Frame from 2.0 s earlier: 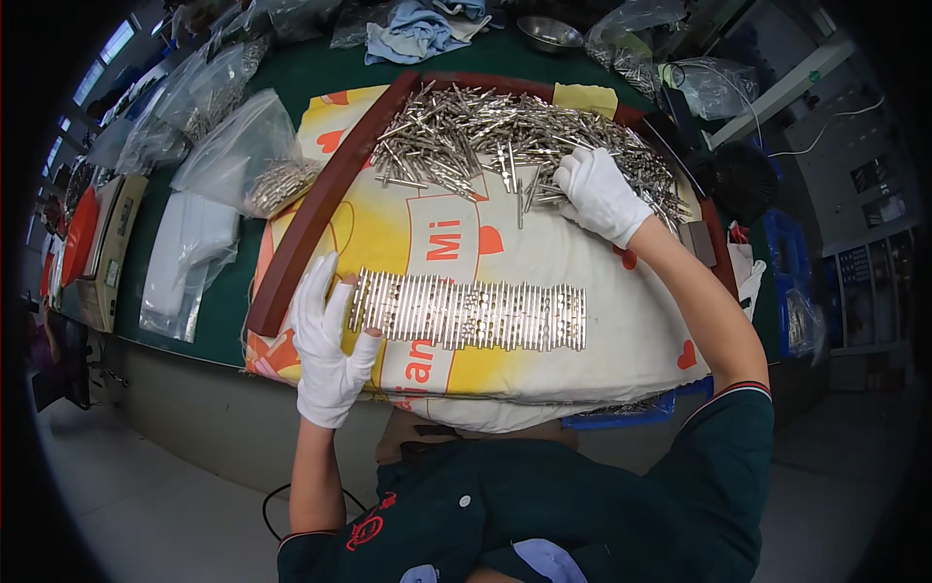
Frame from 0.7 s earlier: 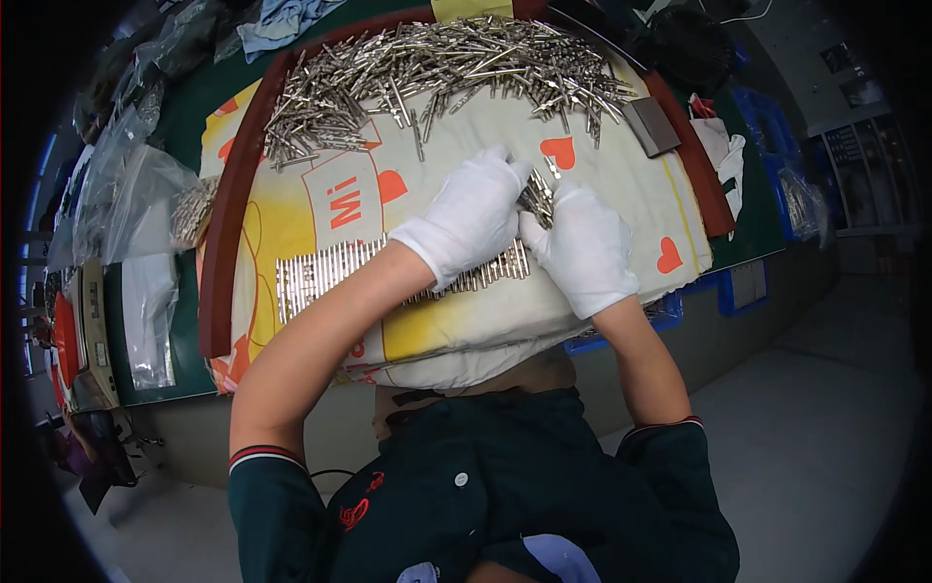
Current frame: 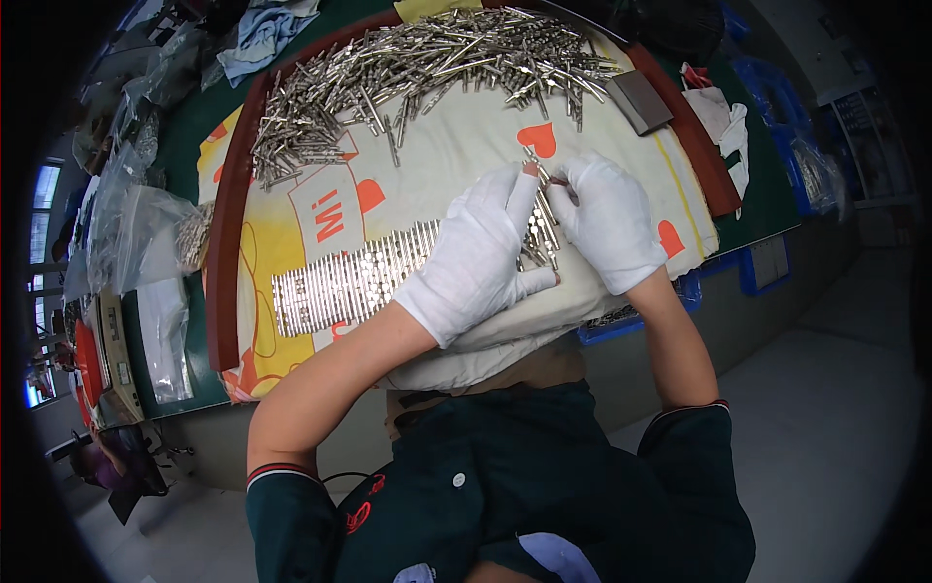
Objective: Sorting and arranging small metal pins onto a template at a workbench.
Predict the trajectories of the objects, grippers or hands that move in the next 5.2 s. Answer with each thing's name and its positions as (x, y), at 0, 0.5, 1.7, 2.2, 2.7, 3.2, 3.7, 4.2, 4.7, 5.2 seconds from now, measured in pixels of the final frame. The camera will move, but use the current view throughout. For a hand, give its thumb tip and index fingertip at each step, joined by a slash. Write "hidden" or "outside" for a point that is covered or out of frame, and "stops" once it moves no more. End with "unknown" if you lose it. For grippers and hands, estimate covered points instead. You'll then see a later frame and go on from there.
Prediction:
bunch of silver metal pins: (540, 226) (559, 214) (591, 237) (603, 210) (589, 216) stops
bunch of silver metal pins: hidden hidden hidden hidden hidden hidden (508, 35) (484, 39) (523, 78) (504, 113)
left hand: (550, 289)/(525, 171) (547, 289)/(530, 163) (549, 319)/(587, 209) (544, 315)/(585, 215) (564, 299)/(592, 218) (564, 301)/(592, 221) (561, 297)/(589, 218) (564, 295)/(589, 220) (483, 145)/(477, 99) (466, 103)/(455, 80)
right hand: (558, 186)/(565, 181) (575, 249)/(579, 229) (614, 167)/(616, 142) (630, 182)/(627, 173) (563, 122)/(550, 64) (550, 82)/(513, 46) (517, 73)/(507, 56) (454, 50)/(451, 35) (479, 89)/(481, 71) (464, 93)/(470, 80)

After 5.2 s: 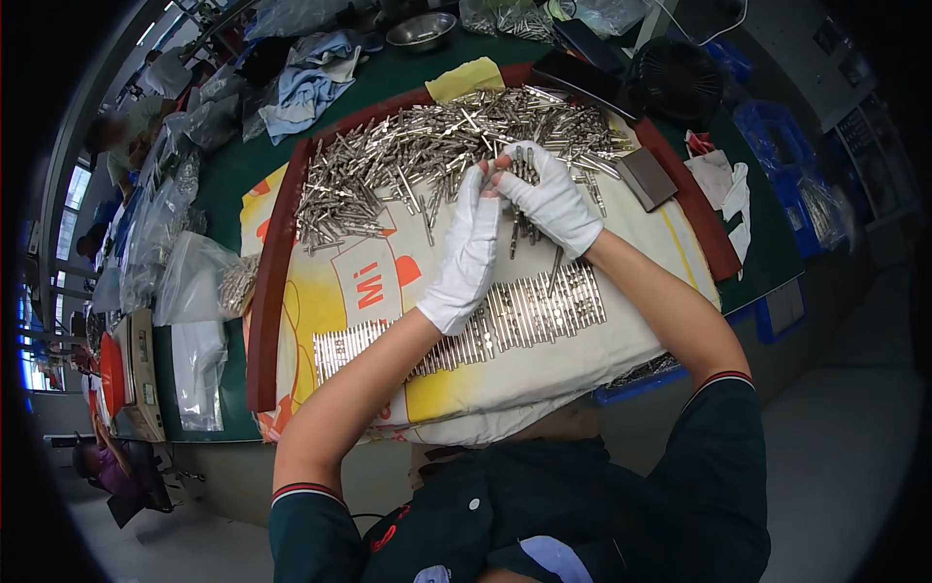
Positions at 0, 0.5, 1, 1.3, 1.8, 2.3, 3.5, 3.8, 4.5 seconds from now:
bunch of silver metal pins: (524, 197) (616, 183) (603, 220) (596, 227) (634, 279) (644, 289) (651, 286) (651, 285) (645, 256)
long row of silver metal pins: (473, 334) (473, 334) (473, 334) (473, 334) (473, 334) (473, 334) (473, 334) (473, 334) (547, 323)
left hand: (491, 191)/(481, 164) (542, 246)/(512, 227) (509, 219)/(504, 195) (553, 236)/(569, 201) (624, 327)/(618, 227) (634, 327)/(641, 246) (630, 352)/(652, 260) (615, 357)/(642, 265) (535, 401)/(558, 295)
right hand: (489, 178)/(494, 165) (572, 157)/(582, 151) (592, 247)/(602, 221) (591, 241)/(606, 231) (664, 275)/(644, 234) (654, 295)/(650, 272) (675, 293)/(673, 267) (673, 296)/(671, 270) (553, 352)/(548, 251)

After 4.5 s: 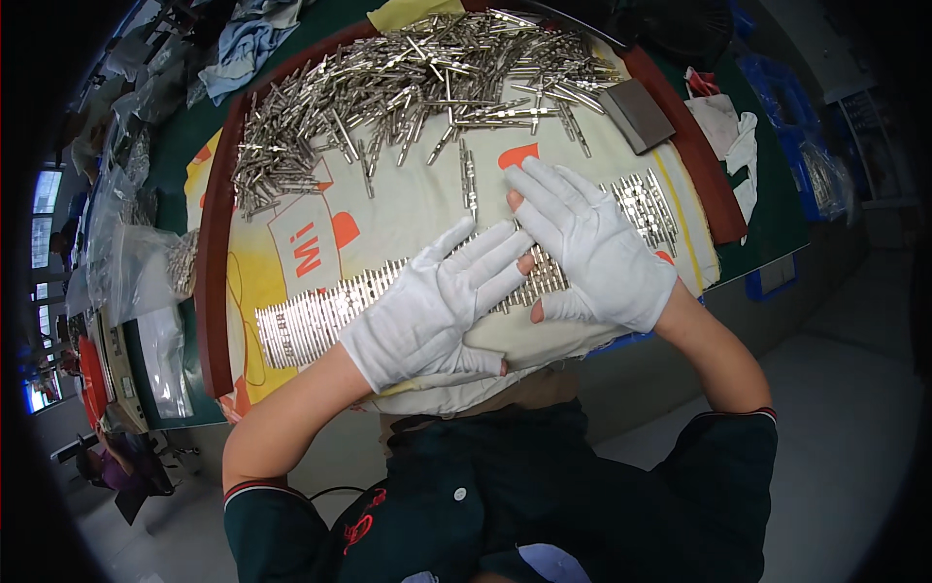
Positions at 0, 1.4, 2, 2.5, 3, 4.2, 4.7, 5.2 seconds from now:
bunch of silver metal pins: (644, 208) (644, 208) (644, 208) (655, 236) (659, 233) hidden hidden hidden
long row of silver metal pins: (513, 289) (432, 285) (462, 271) (472, 253) (472, 253) (436, 281) (428, 280) (438, 287)
silver metal pin: hidden hidden (633, 236) (643, 254) (668, 227) hidden hidden hidden
left hand: (500, 375)/(529, 252) (569, 349)/(551, 203) (612, 309)/(583, 194) (647, 296)/(655, 185) (635, 281)/(645, 192) (570, 313)/(553, 201) (561, 317)/(545, 209) (374, 338)/(314, 277)
right hand: (521, 321)/(518, 198) (632, 286)/(641, 261) (658, 235)/(659, 215) (657, 260)/(663, 252) (671, 238)/(677, 236) (566, 305)/(572, 204) (563, 294)/(561, 205) (487, 214)/(486, 168)

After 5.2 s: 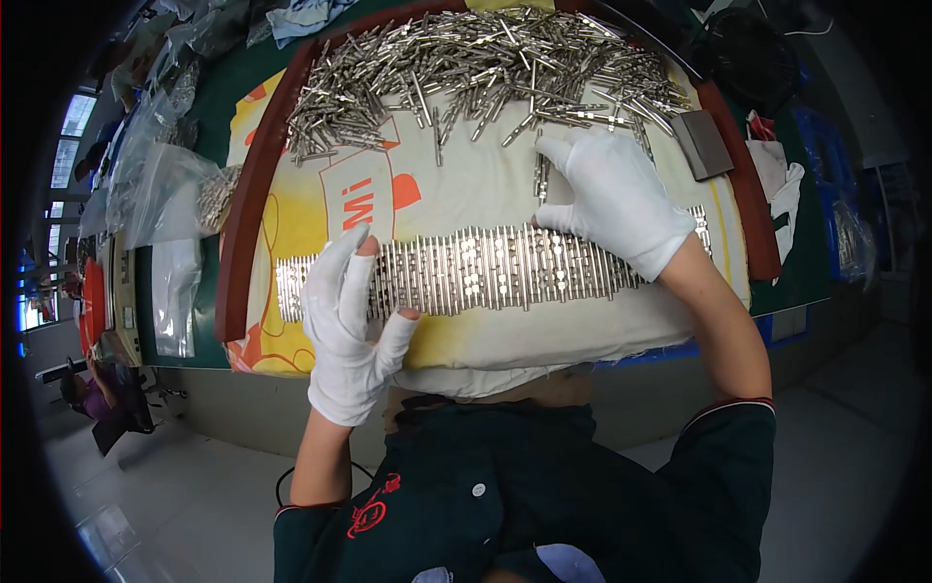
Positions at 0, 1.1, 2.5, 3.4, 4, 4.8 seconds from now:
long row of silver metal pins: (492, 268) (393, 291) (416, 260) (421, 272) stops
left hand: (414, 308)/(367, 234) (398, 351)/(364, 250) (333, 345)/(309, 314) (290, 328)/(267, 293) (237, 355)/(227, 354) (243, 337)/(240, 341)
right hand: (545, 206)/(551, 163) (415, 349)/(364, 253) (423, 357)/(383, 312) (258, 231)/(260, 243) (338, 249)/(336, 257) (421, 366)/(396, 358)

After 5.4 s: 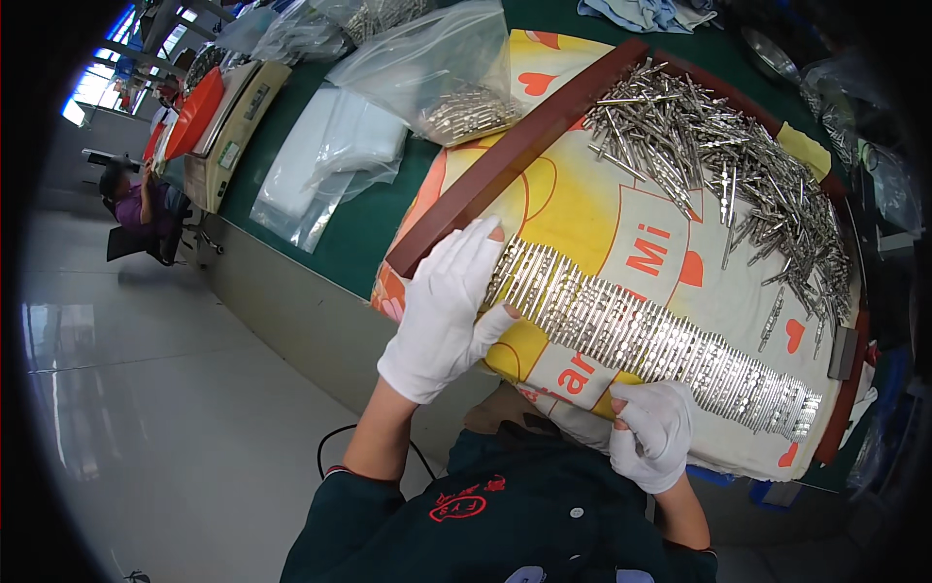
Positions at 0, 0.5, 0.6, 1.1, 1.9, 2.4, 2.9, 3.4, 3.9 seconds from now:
left hand: (515, 304)/(497, 237) (525, 322)/(482, 237) (507, 314)/(475, 252) (465, 299)/(492, 261) (485, 313)/(494, 279) (499, 348)/(507, 306) (497, 343)/(500, 299) stops

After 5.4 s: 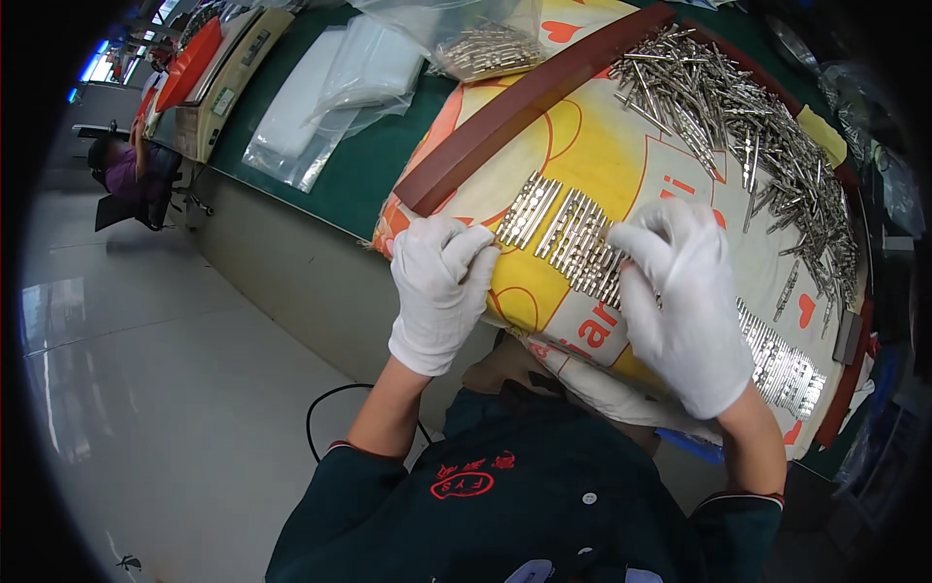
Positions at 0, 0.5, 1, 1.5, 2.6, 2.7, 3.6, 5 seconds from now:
gray-brown sanding block: (848, 337) (848, 337) (848, 337) (848, 337) (845, 338) (844, 338) (835, 329) (825, 248)
silver metal pin: hidden (527, 203) (525, 202) (630, 179) (732, 193) (734, 196) (758, 217) (761, 239)
left hand: (485, 254)/(483, 240) (492, 245)/(498, 240) (493, 245)/(497, 240) (593, 204)/(576, 166) (719, 140)/(713, 178) (720, 144)/(715, 181) (742, 169)/(732, 203) (750, 202)/(741, 223)
right hand: (637, 271)/(617, 239) (583, 186)/(554, 172) (553, 173)/(544, 173) (673, 152)/(655, 169) (845, 357)/(856, 342) (839, 342)/(854, 346) (818, 332)/(858, 323) (803, 258)/(843, 222)

